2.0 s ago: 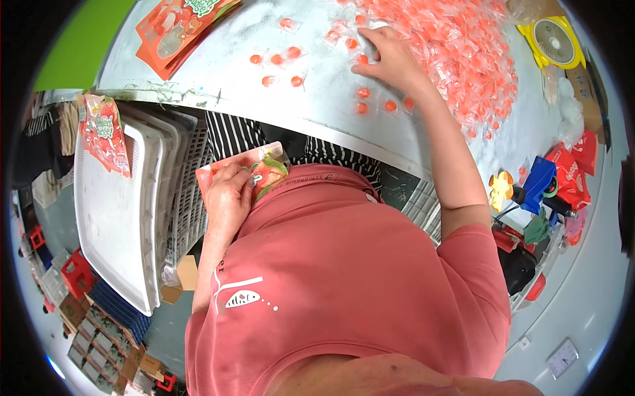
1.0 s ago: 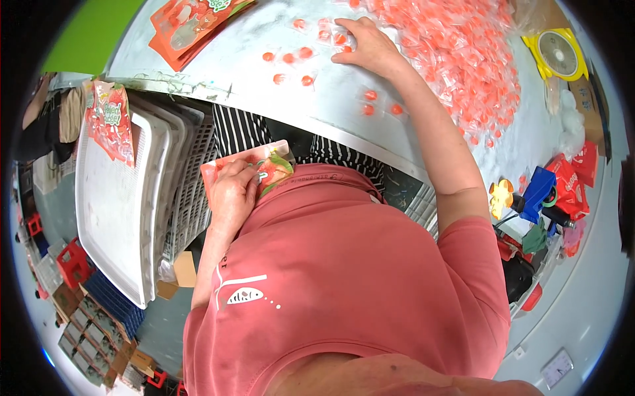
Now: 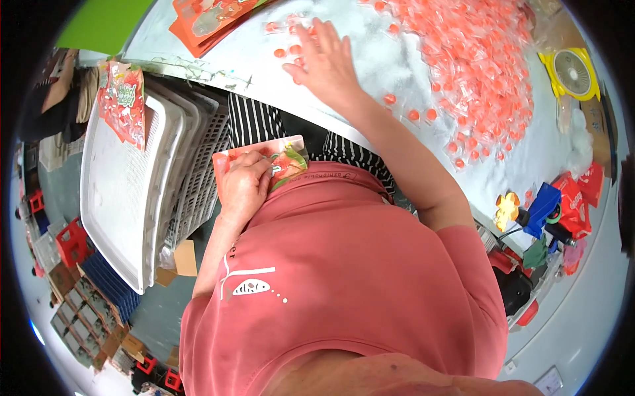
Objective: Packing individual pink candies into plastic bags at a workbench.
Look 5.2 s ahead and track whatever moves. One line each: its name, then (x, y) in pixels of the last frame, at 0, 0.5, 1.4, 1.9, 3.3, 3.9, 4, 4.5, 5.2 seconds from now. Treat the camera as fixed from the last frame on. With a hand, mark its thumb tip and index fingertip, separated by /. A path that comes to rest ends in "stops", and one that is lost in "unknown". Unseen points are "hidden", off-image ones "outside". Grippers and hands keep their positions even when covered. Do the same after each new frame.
bunch of wrapped pink candies: (292, 44) (279, 38) stops
bunch of wrapped pink candies: (409, 111) (409, 111) (409, 111) (365, 97) (369, 94) (367, 92) (360, 89) (343, 76) (348, 83)
right hand: (286, 61)/(299, 26) (336, 84)/(337, 60) (416, 116)/(419, 99) (331, 89)/(338, 65) (425, 135)/(433, 114) (378, 115)/(399, 86) (359, 112)/(382, 76) (326, 103)/(329, 61) (338, 84)/(341, 78)

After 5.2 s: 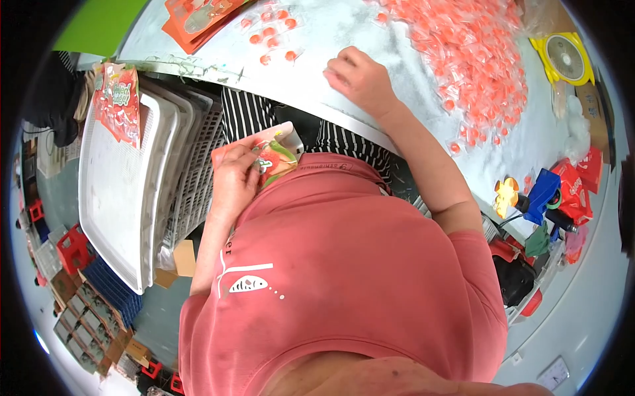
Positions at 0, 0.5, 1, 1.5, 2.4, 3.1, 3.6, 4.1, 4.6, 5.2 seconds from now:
orange printed candy pouch: (262, 155) (256, 160) (256, 137) (254, 88) (260, 49) (255, 57) (253, 50) (232, 110) (206, 119) (211, 118)
bunch of wrapped pink candies: (270, 35) (270, 35) (270, 35) (270, 35) (270, 35) (270, 35) (270, 35) (270, 35) (267, 36) (273, 48)
bunch of wrapped pink candies: (339, 73) (350, 74) (366, 65) (328, 12) (282, 9) (275, 11) hidden hidden hidden hidden
left hand: (253, 167)/(257, 156) (250, 170)/(255, 154) (241, 146)/(244, 130) (239, 96)/(238, 87) (245, 54)/(244, 43) (247, 58)/(245, 46) (236, 62)/(235, 49) (224, 114)/(223, 104) (196, 127)/(191, 125) (199, 126)/(194, 124)
right hand: (329, 75)/(331, 69) (337, 74)/(340, 75) (349, 60)/(355, 63) outside outside outside outside (257, 122)/(233, 89) (260, 66)/(248, 20) (262, 66)/(255, 34)

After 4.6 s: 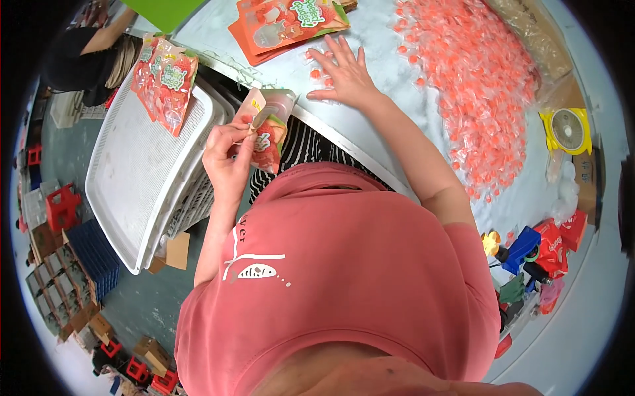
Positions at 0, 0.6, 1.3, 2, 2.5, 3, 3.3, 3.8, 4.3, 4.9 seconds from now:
orange printed candy pouch: (264, 132) (265, 131) (293, 129) (348, 97) (365, 106) (376, 112) (358, 104) (358, 105) (352, 101) (321, 113)
bunch of wrapped pink candies: (323, 71) (325, 83) (368, 67) (402, 66) (418, 83) (401, 81) (389, 80) (382, 83) hidden hidden
left hand: (252, 135)/(249, 133) (252, 135)/(249, 131) (281, 126)/(278, 121) (345, 82)/(346, 78) (367, 87)/(362, 86) (364, 97)/(365, 92) (353, 93)/(354, 87) (353, 97)/(354, 89) (344, 98)/(346, 89) (333, 120)/(336, 112)
right hand: (310, 96)/(312, 51) (312, 96)/(313, 66) (360, 50)/(357, 51) (398, 60)/(404, 52) (412, 71)/(416, 73) (417, 82)/(408, 84) (408, 65)/(397, 64) (394, 62)/(389, 68) (393, 45)/(366, 41) (353, 120)/(351, 106)

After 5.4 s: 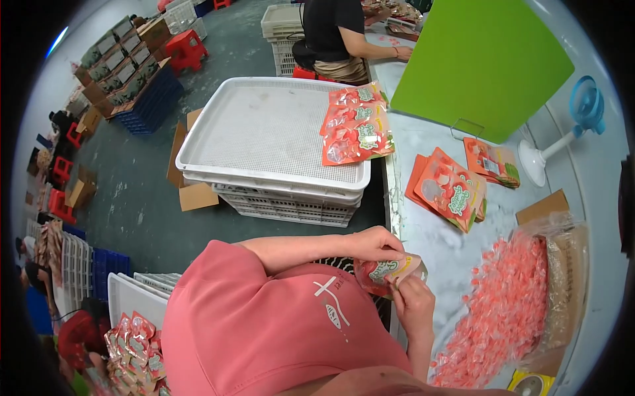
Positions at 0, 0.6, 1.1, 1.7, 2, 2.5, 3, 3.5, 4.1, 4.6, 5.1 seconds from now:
orange printed candy pouch: (385, 273) (390, 283) (390, 290) (388, 287) (392, 294) (390, 292) (387, 298) (386, 301) (391, 291) (393, 298) (388, 289)
left hand: (400, 260)/(402, 257) (398, 274)/(402, 272) (399, 286)/(401, 284) (386, 282)/(396, 279) (397, 287)/(402, 287) (393, 284)/(401, 287) (393, 291)/(395, 292) (389, 294)/(395, 294) (390, 281)/(394, 285) stops
right hand: (395, 288)/(395, 279) (385, 304)/(398, 291) (384, 301)/(390, 296) (391, 298)/(393, 288) (393, 306)/(394, 293) (394, 306)/(400, 297) (388, 311)/(388, 304) (384, 313)/(388, 302) (401, 309)/(408, 305) (406, 302)/(417, 301) (396, 290)/(400, 292)

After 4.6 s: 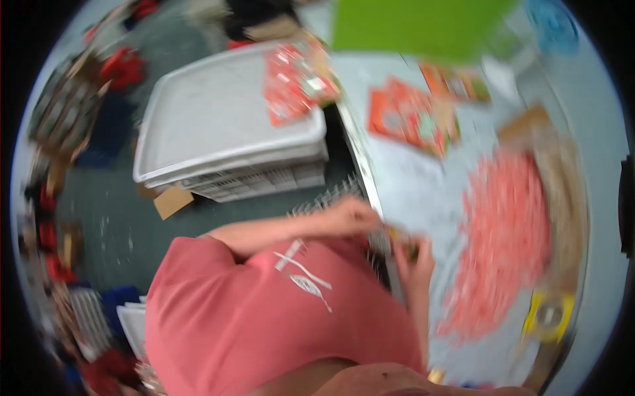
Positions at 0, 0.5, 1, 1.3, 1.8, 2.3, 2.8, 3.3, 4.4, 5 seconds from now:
orange printed candy pouch: (382, 241) (373, 232) (373, 234) (376, 229) (363, 237) (370, 236) (367, 230) (366, 232) (357, 237) (362, 240)
left hand: (372, 227)/(374, 226) (371, 222)/(375, 224) (375, 220)/(380, 219) (374, 213)/(377, 210) (376, 230)/(377, 224) (372, 225)/(369, 221) (366, 217)/(367, 213) (364, 227)/(383, 199) (345, 228)/(346, 222) (359, 229)/(358, 222)
right hand: (396, 242)/(408, 238) (381, 232)/(387, 233) (381, 229)/(387, 229) (388, 232)/(394, 230) (381, 232)/(387, 232) (385, 244)/(388, 244) (387, 238)/(390, 239) (374, 238)/(380, 235) (377, 242)/(380, 243) (379, 241)/(385, 239)

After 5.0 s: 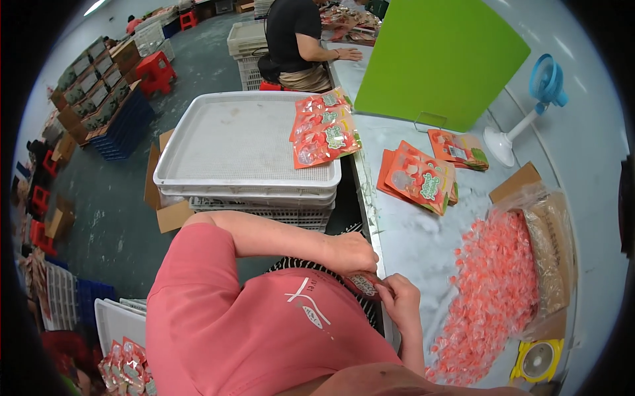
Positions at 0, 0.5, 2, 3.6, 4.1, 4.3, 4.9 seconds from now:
orange printed candy pouch: (362, 284) (360, 282) (380, 269) (322, 156) (328, 154) (330, 154) (324, 158)
orange printed candy pouch: (420, 177) (420, 177) (420, 177) (420, 177) (420, 177) (420, 177) (397, 249)
left hand: (361, 274)/(361, 268) (360, 269)/(359, 264) (356, 240)/(365, 238) (322, 139)/(316, 138) (326, 147)/(323, 127) (322, 158)/(320, 135) (367, 244)/(367, 250)
right hand: (378, 286)/(383, 285) (375, 288)/(380, 285) (390, 273)/(390, 277) (418, 281)/(415, 282) (424, 265)/(420, 265) (437, 227)/(441, 227) (416, 282)/(410, 285)

